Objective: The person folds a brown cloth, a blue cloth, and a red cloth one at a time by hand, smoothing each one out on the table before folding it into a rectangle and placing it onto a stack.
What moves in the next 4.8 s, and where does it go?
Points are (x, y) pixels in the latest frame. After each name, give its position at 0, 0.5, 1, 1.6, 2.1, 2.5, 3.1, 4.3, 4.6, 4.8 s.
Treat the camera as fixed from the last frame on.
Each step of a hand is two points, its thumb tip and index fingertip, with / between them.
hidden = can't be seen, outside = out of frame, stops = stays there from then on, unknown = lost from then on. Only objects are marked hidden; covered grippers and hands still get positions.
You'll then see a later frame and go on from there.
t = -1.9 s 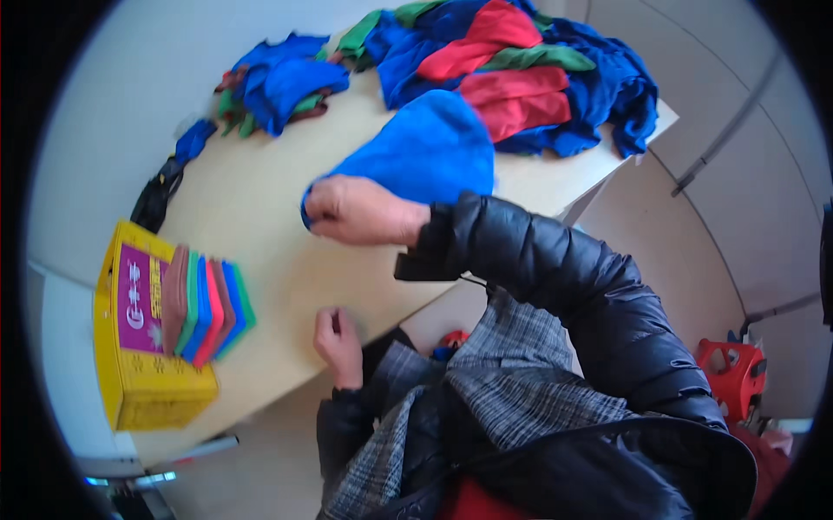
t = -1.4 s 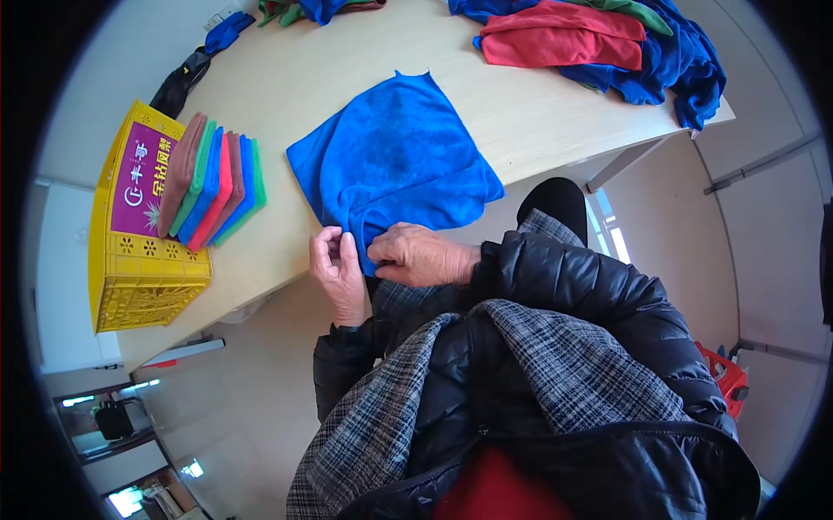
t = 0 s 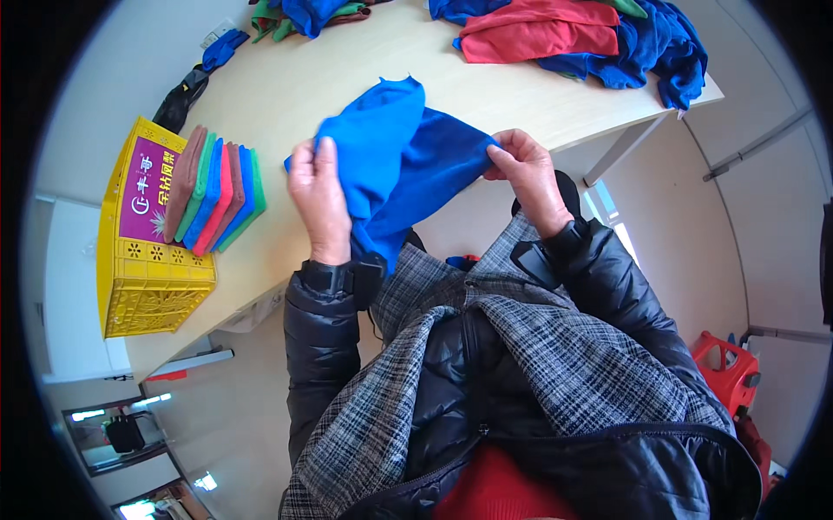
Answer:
blue microfiber cloth: (394, 162) (385, 160) (354, 143) (370, 160) (327, 178) (277, 105) (322, 58) (368, 160) (371, 167) (371, 167)
left hand: (324, 138)/(333, 143) (374, 132)/(372, 132) (412, 145)/(408, 135) (348, 188)/(347, 173) (260, 260)/(259, 259) (132, 176)/(136, 163) (165, 89)/(175, 77) (383, 260)/(384, 245) (390, 274)/(392, 257) (391, 274)/(391, 257)
right hand: (488, 146)/(483, 145) (448, 161)/(425, 147) (432, 145)/(425, 132) (428, 123)/(420, 113) (411, 90)/(404, 80) outside outside (466, 146)/(464, 143) (467, 105)/(476, 99) (469, 103)/(471, 101)

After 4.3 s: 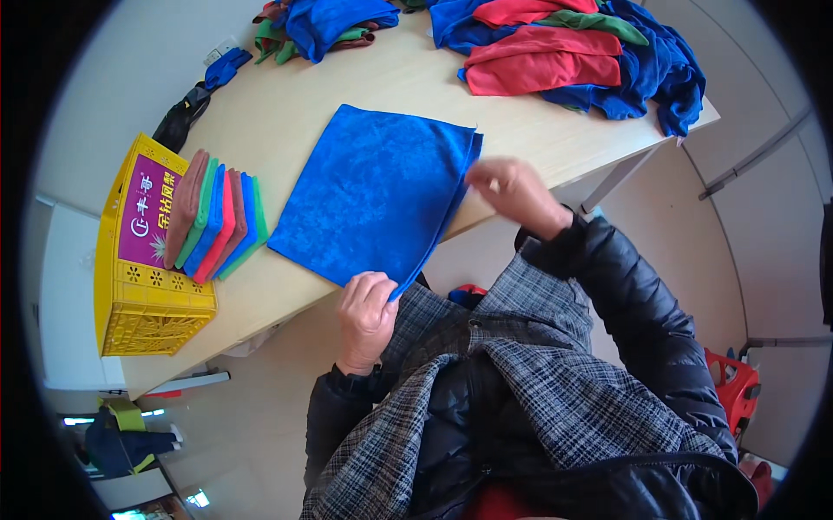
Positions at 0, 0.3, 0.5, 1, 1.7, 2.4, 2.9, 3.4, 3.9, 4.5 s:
blue microfiber cloth: (377, 198) (379, 203) (379, 203) (387, 202) (351, 212) (283, 186) (333, 166) (344, 87) (381, 206) (381, 200)
left hand: (392, 298)/(394, 284) (398, 311)/(401, 296) (399, 312)/(400, 296) (404, 303)/(404, 291) (361, 284)/(346, 281) (136, 245)/(130, 232) (175, 195)/(180, 178) (223, 182)/(220, 172) (318, 312)/(311, 306) (317, 289)/(314, 281)
right hand: (476, 185)/(473, 182) (475, 140)/(483, 134) (477, 138)/(479, 136) (503, 140)/(496, 137) (502, 158)/(490, 143) outside (478, 0)/outside (484, 34)/(477, 22) (507, 237)/(497, 229) (497, 198)/(488, 190)

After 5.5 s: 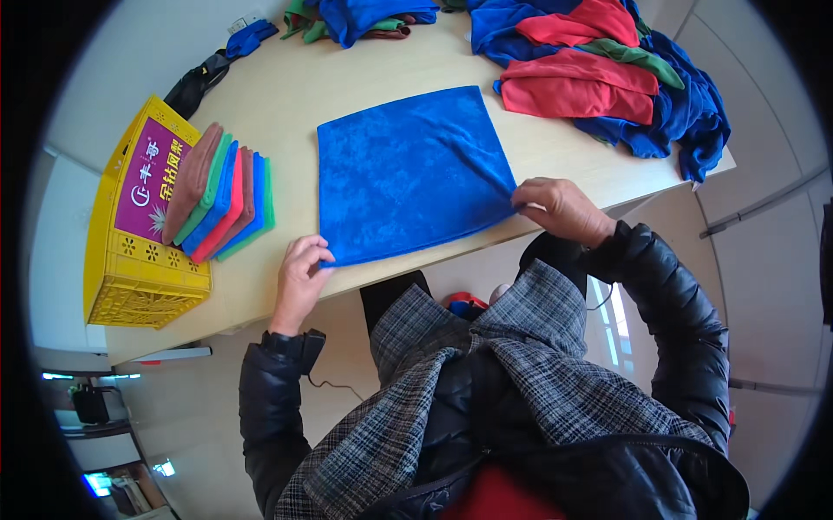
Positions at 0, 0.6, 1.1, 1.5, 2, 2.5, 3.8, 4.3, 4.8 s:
blue microfiber cloth: (413, 174) (417, 185) (414, 185) (417, 186) (418, 177) (415, 185) (416, 188) stops
left hand: (328, 271)/(326, 263) (404, 215)/(405, 175) (374, 223)/(376, 183) (364, 167)/(356, 137) (381, 240)/(375, 201) (373, 180)/(364, 148) (337, 152)/(318, 135) (361, 226)/(349, 193) (353, 293)/(348, 266)
right hand: (524, 210)/(519, 203) (439, 132)/(437, 105) (437, 161)/(439, 124) (484, 201)/(483, 159) (460, 228)/(462, 185) (439, 168)/(448, 130) (467, 120)/(478, 96) (464, 194)/(469, 157) (518, 247)/(495, 207)

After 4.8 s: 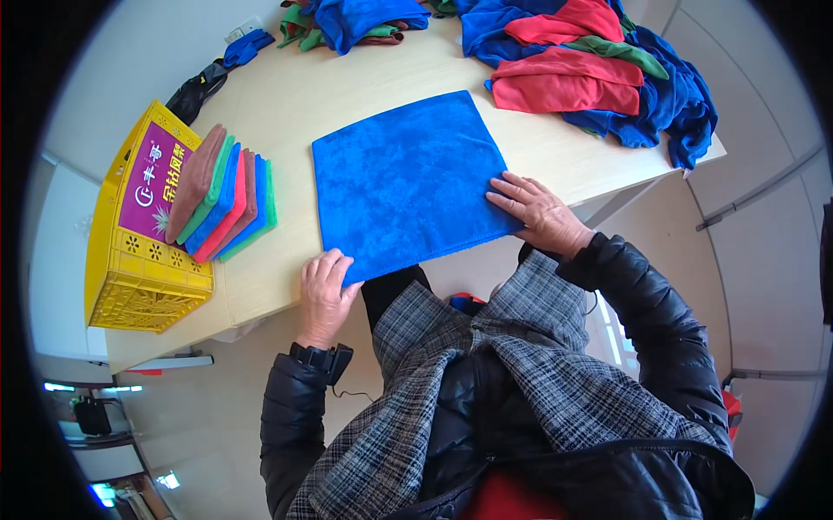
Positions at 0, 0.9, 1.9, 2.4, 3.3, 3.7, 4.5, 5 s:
left hand: (354, 286)/(349, 259) (326, 172)/(321, 172) (325, 230)/(308, 210) (325, 230)/(311, 211) (328, 203)/(308, 181) (324, 207)/(310, 181) (376, 218)/(361, 190) (387, 201)/(373, 172)
right hand: (513, 235)/(488, 197) (464, 124)/(478, 132) (500, 161)/(499, 141) (501, 159)/(501, 144) (487, 151)/(489, 131) (499, 151)/(491, 136) (434, 188)/(439, 155) (409, 199)/(411, 166)

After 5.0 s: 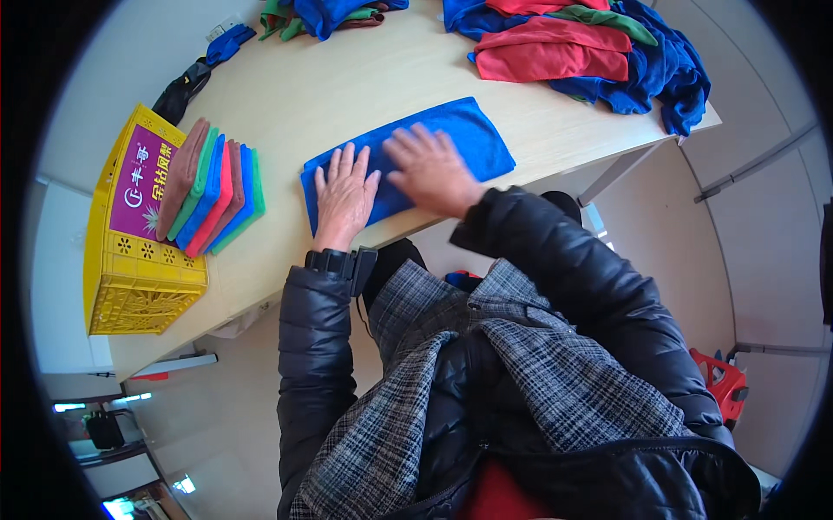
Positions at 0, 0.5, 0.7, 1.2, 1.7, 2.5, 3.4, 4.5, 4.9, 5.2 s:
blue microfiber cloth: (397, 165) (401, 162) (394, 166) (392, 166) (370, 166) (372, 160) (372, 160) (374, 160) stops
left hand: (376, 176)/(361, 149) (337, 183)/(312, 168) (325, 194)/(300, 194) (302, 205)/(315, 180) (291, 201)/(287, 181) (303, 156)/(303, 139) (311, 154)/(312, 142) (310, 147)/(318, 142) (316, 138)/(326, 136) (297, 153)/(310, 151)
right hand: (398, 172)/(399, 140) (474, 132)/(478, 106) (454, 144)/(454, 113) (390, 178)/(392, 142) (369, 182)/(374, 147) (366, 185)/(370, 151) (362, 187)/(368, 152) (365, 187)/(369, 153) stops

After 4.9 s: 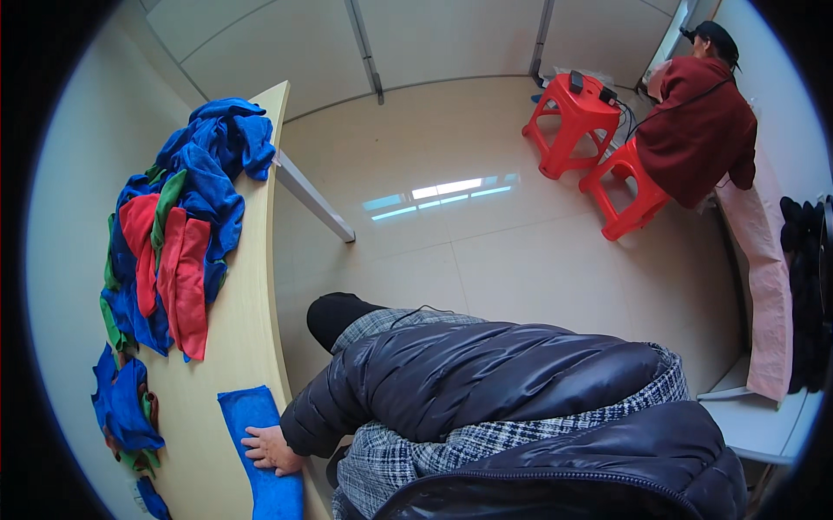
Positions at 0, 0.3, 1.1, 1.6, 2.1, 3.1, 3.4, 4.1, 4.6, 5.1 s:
blue microfiber cloth: (264, 458) (265, 457) (267, 480) (259, 442) (259, 439) (257, 446) (257, 441) (259, 440) (259, 445) (260, 449)
left hand: (242, 495)/(243, 484) (252, 511)/(253, 499) outside (233, 440)/(235, 444) (245, 418)/(248, 424) (267, 467)/(245, 461) (267, 463)/(245, 462) (270, 461)/(247, 457) (270, 463)/(248, 457) (277, 463)/(252, 458)
right hand: (281, 477)/(255, 465) (284, 478)/(258, 466) (298, 488)/(276, 481) (335, 484)/(302, 483) (335, 476)/(303, 482) (323, 493)/(319, 484) (267, 477)/(253, 463) unknown

